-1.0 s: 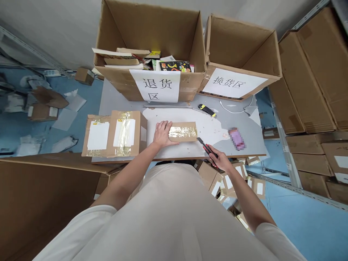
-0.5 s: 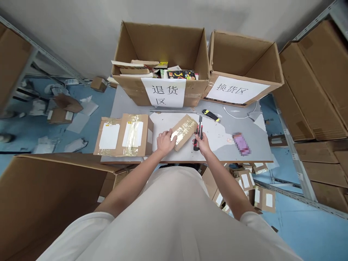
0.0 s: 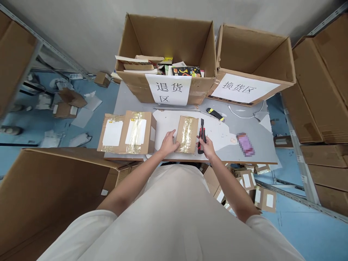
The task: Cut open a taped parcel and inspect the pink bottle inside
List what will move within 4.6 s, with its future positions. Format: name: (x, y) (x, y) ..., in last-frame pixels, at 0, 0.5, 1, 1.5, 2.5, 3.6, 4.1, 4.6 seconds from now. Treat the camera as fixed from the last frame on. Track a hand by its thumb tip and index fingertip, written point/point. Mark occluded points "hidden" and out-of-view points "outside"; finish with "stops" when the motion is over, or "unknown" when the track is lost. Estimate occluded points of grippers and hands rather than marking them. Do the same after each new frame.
red and black utility knife: (202, 136) (202, 151) (207, 126) (210, 143) (217, 146) (220, 150) (213, 138) (210, 139)
left hand: (178, 141)/(176, 129) (183, 122)/(183, 116) (174, 144)/(165, 134) (185, 147)/(180, 126) (185, 146)/(181, 127) (182, 141)/(179, 127) (178, 144)/(177, 137) (179, 152)/(183, 143)
right hand: (199, 138)/(199, 137) (201, 151)/(201, 148) (206, 130)/(207, 128) (210, 150)/(211, 138) (216, 152)/(212, 140) (221, 154)/(224, 145) (212, 146)/(215, 135) (208, 145)/(211, 138)

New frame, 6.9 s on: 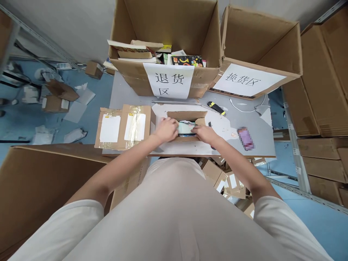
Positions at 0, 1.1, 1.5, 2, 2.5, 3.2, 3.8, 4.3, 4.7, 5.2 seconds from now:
small taped cardboard parcel: (186, 128) (188, 129) (188, 128) (189, 127) (189, 128) (184, 107) stops
green and white product box: (186, 128) (186, 128) (186, 127) (187, 126) (188, 125) (206, 137) (196, 140) (194, 136) (198, 134) (189, 139)
left hand: (179, 133)/(180, 129) (179, 142)/(166, 122) (178, 141)/(166, 121) (179, 141)/(167, 120) (179, 140)/(167, 120) (178, 119)/(169, 101) (197, 147)/(197, 130) (187, 137)/(183, 125) (179, 137)/(182, 137) (184, 139)/(179, 130)
right hand: (195, 135)/(192, 135) (184, 133)/(180, 130) (176, 136)/(171, 128) (177, 135)/(171, 126) (191, 133)/(188, 120) (210, 147)/(212, 131) (192, 146)/(196, 128) (202, 148)/(208, 132) (205, 139)/(212, 127) (191, 145)/(188, 136)

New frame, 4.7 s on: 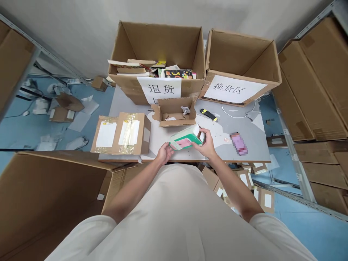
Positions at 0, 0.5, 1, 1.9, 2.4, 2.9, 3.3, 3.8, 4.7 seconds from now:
green and white product box: (185, 138) (179, 143) (179, 143) (177, 145) (176, 146) (180, 147) stops
pink bottle: hidden hidden hidden (179, 144) (180, 138) (179, 115) (182, 114) (185, 116) (186, 119)
left hand: (170, 142)/(173, 142) (174, 144)/(171, 136) (181, 148)/(180, 138) (181, 153)/(180, 138) (181, 154)/(179, 137) (169, 139)/(171, 128) (172, 139)/(170, 127) (166, 135)/(180, 134) (165, 134)/(180, 134)
right hand: (192, 143)/(199, 132) (182, 150)/(178, 141) (181, 150)/(185, 144) (174, 147)/(178, 140) (185, 135)/(186, 126) unknown

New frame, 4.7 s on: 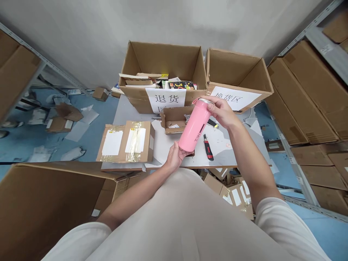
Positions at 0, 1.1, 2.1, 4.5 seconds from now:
small taped cardboard parcel: (178, 120) (178, 120) (178, 120) (183, 130)
green and white product box: (189, 152) (183, 150) (184, 149) (166, 85)
pink bottle: (195, 125) (189, 149) hidden hidden
left hand: (176, 140)/(188, 139) (187, 161)/(182, 146) (184, 159)/(185, 146) (174, 146)/(168, 135)
right hand: (208, 106)/(200, 97) (188, 157)/(191, 142) (184, 160)/(182, 146) (195, 138)/(195, 131)

